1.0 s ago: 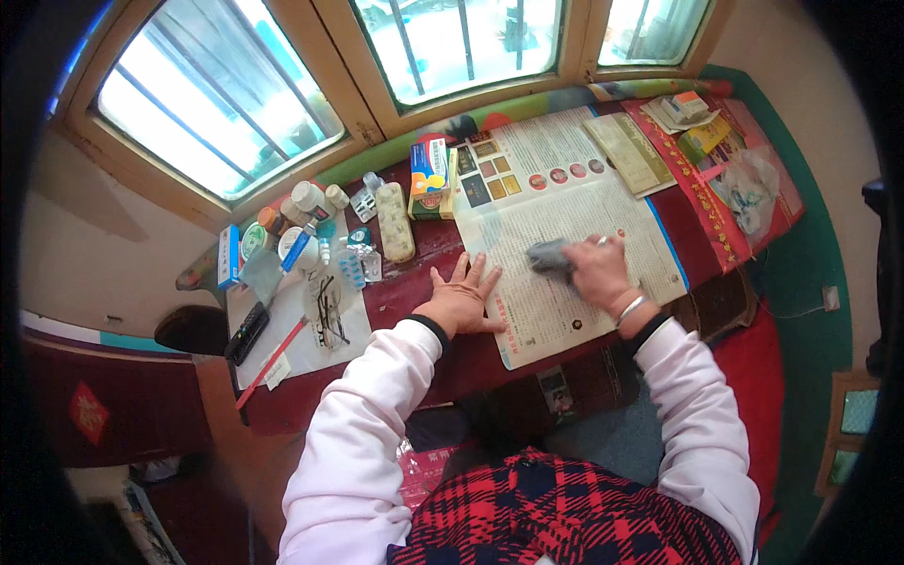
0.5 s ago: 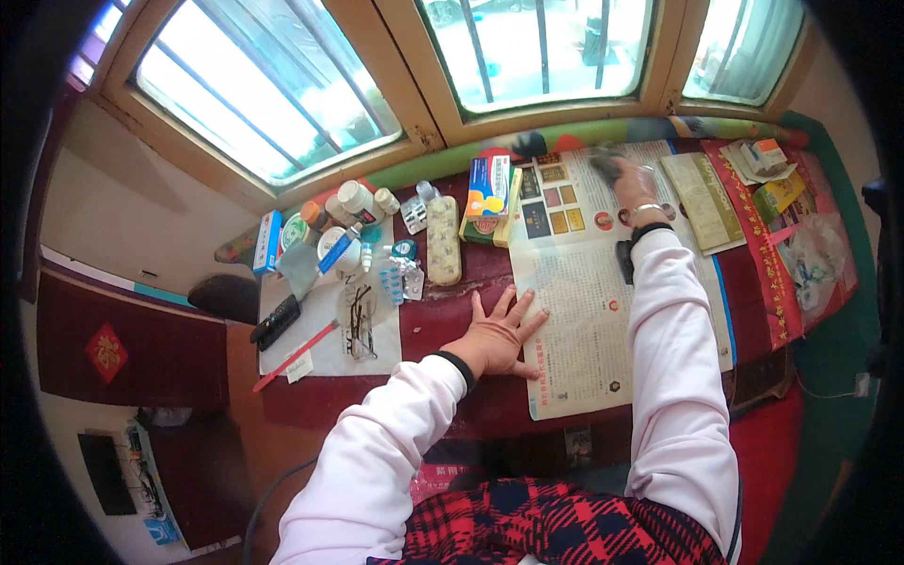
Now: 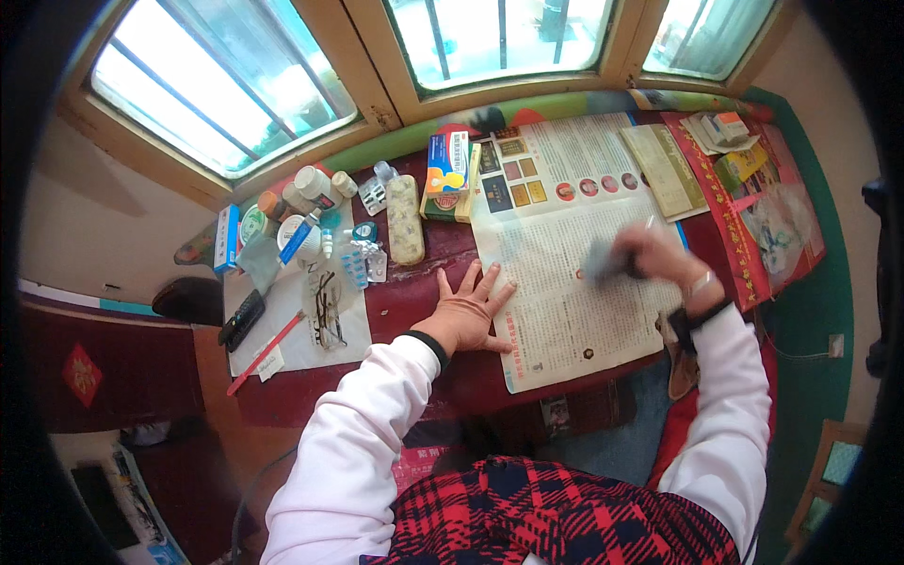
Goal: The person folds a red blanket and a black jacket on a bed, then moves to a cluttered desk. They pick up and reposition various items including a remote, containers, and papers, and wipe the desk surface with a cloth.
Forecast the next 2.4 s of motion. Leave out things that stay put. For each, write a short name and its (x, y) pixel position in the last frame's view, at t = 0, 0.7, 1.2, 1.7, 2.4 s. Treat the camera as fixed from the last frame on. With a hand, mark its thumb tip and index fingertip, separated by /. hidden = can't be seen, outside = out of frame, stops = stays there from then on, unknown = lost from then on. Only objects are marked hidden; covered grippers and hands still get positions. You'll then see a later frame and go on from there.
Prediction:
gray cleaning cloth: (607, 263) (702, 263) (661, 140) (589, 189) (614, 212)
olive and cream notebook: (664, 172) (664, 172) (653, 166) (622, 189) (681, 175)
right hand: (638, 261)/(618, 254) (714, 279)/(708, 262) (678, 147)/(679, 137) (614, 200)/(603, 190) (645, 229)/(628, 218)

